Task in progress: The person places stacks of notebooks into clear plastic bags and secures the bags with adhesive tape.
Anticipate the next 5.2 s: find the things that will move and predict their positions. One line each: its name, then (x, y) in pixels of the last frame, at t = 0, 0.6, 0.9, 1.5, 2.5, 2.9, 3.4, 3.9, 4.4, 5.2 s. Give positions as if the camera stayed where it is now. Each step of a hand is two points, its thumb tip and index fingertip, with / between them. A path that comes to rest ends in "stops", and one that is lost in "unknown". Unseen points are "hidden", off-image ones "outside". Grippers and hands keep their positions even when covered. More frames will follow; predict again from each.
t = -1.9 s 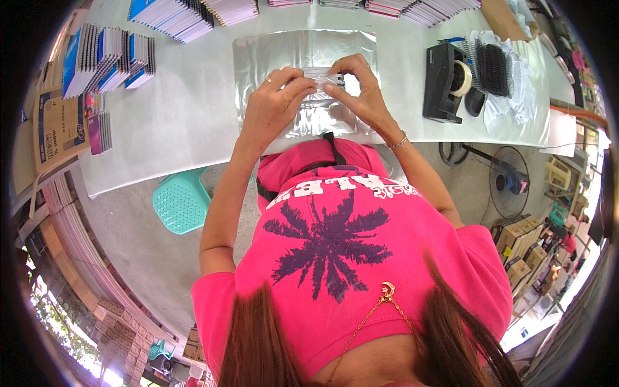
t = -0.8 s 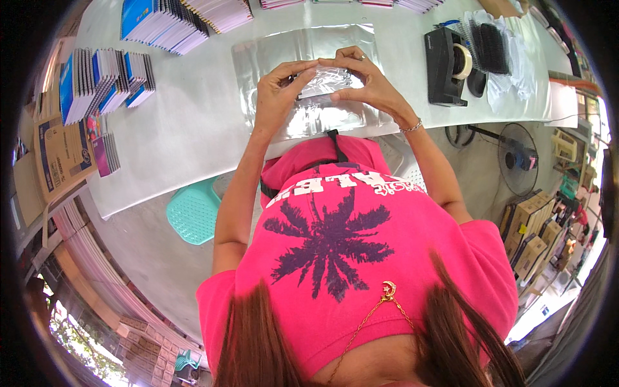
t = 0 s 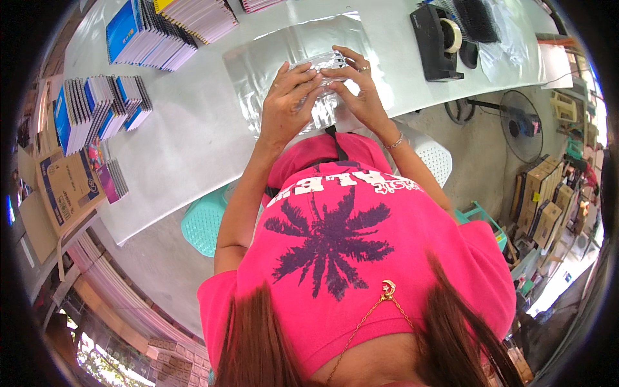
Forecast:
left hand: (318, 90)/(322, 78) (322, 99)/(296, 69) (318, 90)/(313, 83) (316, 82)/(311, 74) (308, 76)/(306, 60) (310, 80)/(310, 64) (318, 94)/(320, 80) (317, 89)/(321, 80) (318, 91)/(320, 83) (321, 89)/(324, 88)
right hand: (327, 88)/(322, 73) (338, 98)/(342, 56) (336, 87)/(334, 74) (330, 75)/(329, 40) (329, 65)/(317, 57) (332, 88)/(321, 68) (340, 85)/(336, 68) (456, 64)/(452, 67) (453, 85)/(449, 88) (335, 83)/(335, 91)

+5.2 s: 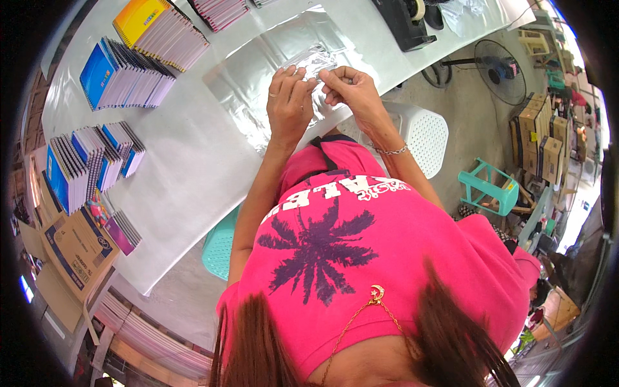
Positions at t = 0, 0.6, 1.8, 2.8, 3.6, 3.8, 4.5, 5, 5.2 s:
plastic-wrapped notebook bundle with purple cover: (313, 70) (311, 70) (306, 79) (114, 243) (123, 231) (119, 248) (112, 244) stops
blue spiral notebook: (97, 74) (97, 74) (97, 74) (97, 74) (97, 74) (97, 74) (102, 54) (132, 106) (140, 98)
left hand: (309, 84)/(312, 82) (313, 93)/(312, 78) (261, 84)/(287, 82) (117, 272)/(115, 264) (119, 251)/(115, 244) (116, 255)/(106, 249) (121, 152)/(115, 143) (124, 117)/(128, 102) (134, 106)/(139, 92)
right hand: (322, 74)/(324, 82) (316, 74)/(323, 83) (335, 38)/(315, 55) (207, 140)/(195, 132) (218, 115)/(212, 116) (201, 112)/(196, 114) (103, 57)/(92, 30) (134, 23)/outside (149, 9)/outside

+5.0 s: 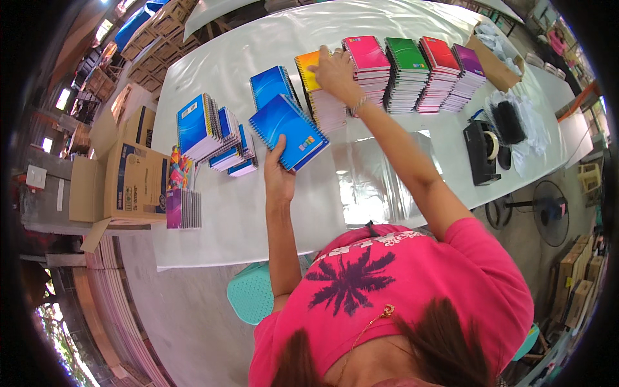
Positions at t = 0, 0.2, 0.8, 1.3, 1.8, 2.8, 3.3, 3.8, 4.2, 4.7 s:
yellow spiral notebook: (312, 70) (310, 69) (332, 133) (359, 127) (368, 126) (367, 105) (399, 113) (394, 109) (415, 105) (420, 114)
pink spiral notebook: (368, 52) (368, 52) (367, 49) (365, 47) (369, 39) (407, 125) (443, 154) (448, 131) (463, 146) (467, 155)
green spiral notebook: (407, 54) (407, 54) (407, 54) (407, 54) (407, 54) (407, 95) (416, 131) (420, 117) (445, 135) (455, 127)
red spiral notebook: (440, 54) (440, 54) (440, 54) (440, 54) (440, 54) (440, 54) (440, 54) (441, 54) (446, 117) (436, 141)
left hand: (281, 134)/(282, 126) (289, 133)/(291, 126) (324, 132)/(326, 126) (351, 126)/(350, 121) (349, 120)/(356, 115) (370, 109)/(380, 104) (402, 126)/(410, 128) (411, 114)/(414, 115) (399, 111)/(421, 117) (433, 133)/(434, 134)
right hand: (307, 73)/(320, 57) (318, 68)/(325, 50) (337, 75)/(347, 52) (342, 64)/(342, 58) (382, 49)/(370, 26) (431, 103)/(422, 91) (427, 81)/(419, 75) (459, 73)/(455, 59) (457, 87)/(449, 82) (461, 62)/(469, 62)

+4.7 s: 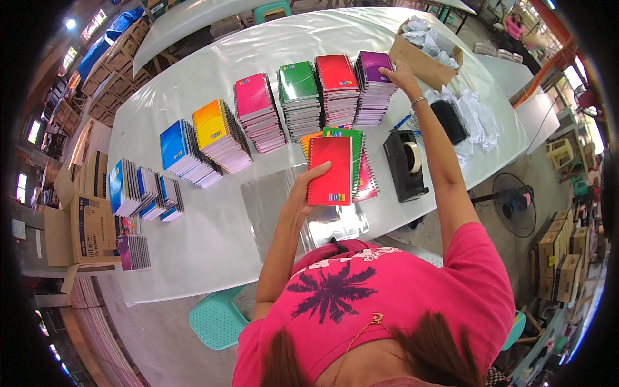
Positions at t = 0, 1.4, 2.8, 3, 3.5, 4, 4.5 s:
blue spiral notebook: hidden hidden (306, 224) (308, 225) (306, 211) (303, 205) (302, 205)
yellow spiral notebook: (307, 145) (285, 198) hidden hidden hidden hidden hidden
pink spiral notebook: (367, 181) (341, 233) hidden hidden hidden hidden hidden
green spiral notebook: (354, 150) (326, 191) hidden hidden hidden hidden hidden
red spiral notebook: (330, 170) (290, 238) hidden hidden hidden hidden hidden
purple spiral notebook: (376, 67) (307, 213) (298, 200) (301, 200) hidden hidden hidden
left hand: (327, 163)/(334, 161) (288, 203)/(304, 203) (304, 232)/(280, 202) (305, 231)/(283, 202) (301, 214)/(285, 197) (298, 205)/(295, 201) (298, 207)/(290, 200)
right hand: (380, 68)/(392, 66) (333, 229)/(315, 214) (315, 228)/(311, 198) (317, 227)/(315, 197) (318, 218)/(318, 194) (312, 210)/(312, 203) (312, 209)/(310, 204)

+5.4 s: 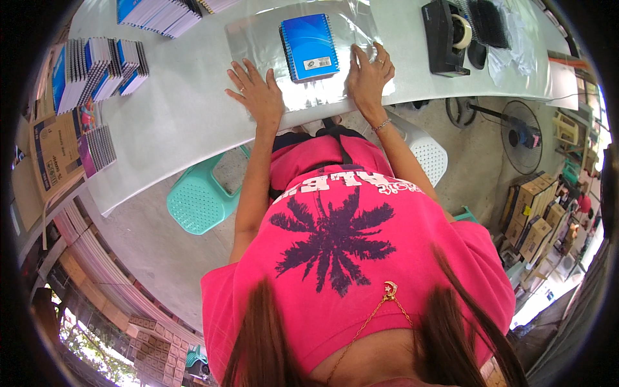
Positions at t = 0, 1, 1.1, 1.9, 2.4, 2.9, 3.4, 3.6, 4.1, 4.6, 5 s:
left hand: (273, 72)/(244, 62) (266, 70)/(239, 63) (266, 70)/(239, 63) (258, 76)/(249, 82) (269, 49)/(266, 53) (277, 39)/(274, 47) (292, 37)/(288, 43) (302, 39)/(296, 43) (300, 47)/(302, 46) (303, 67)/(301, 35) (317, 69)/(311, 32)
right hand: (353, 64)/(359, 45) (364, 61)/(365, 56) (363, 61)/(365, 56) (369, 71)/(366, 60) (355, 41)/(355, 41) (344, 36)/(347, 41) (332, 39)/(335, 40) (326, 41)/(329, 38) (319, 43)/(324, 37) stops

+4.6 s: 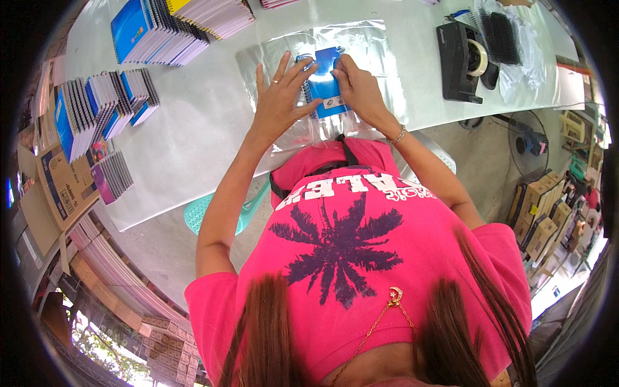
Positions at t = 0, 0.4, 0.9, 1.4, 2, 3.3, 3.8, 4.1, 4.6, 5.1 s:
left hand: (320, 100)/(317, 67) (334, 102)/(326, 63) (338, 103)/(331, 61) (338, 102)/(331, 60) (336, 94)/(321, 59) (320, 89)/(311, 65) (319, 89)/(309, 66) (322, 91)/(311, 67) stops
right hand: (335, 71)/(340, 66) (336, 70)/(339, 65) (334, 70)/(338, 67) (349, 81)/(342, 71) (334, 92)/(326, 59) (476, 88)/(472, 88) (469, 108)/(466, 112) (435, 98)/(435, 101) (319, 71)/(327, 68) (320, 72)/(335, 60)

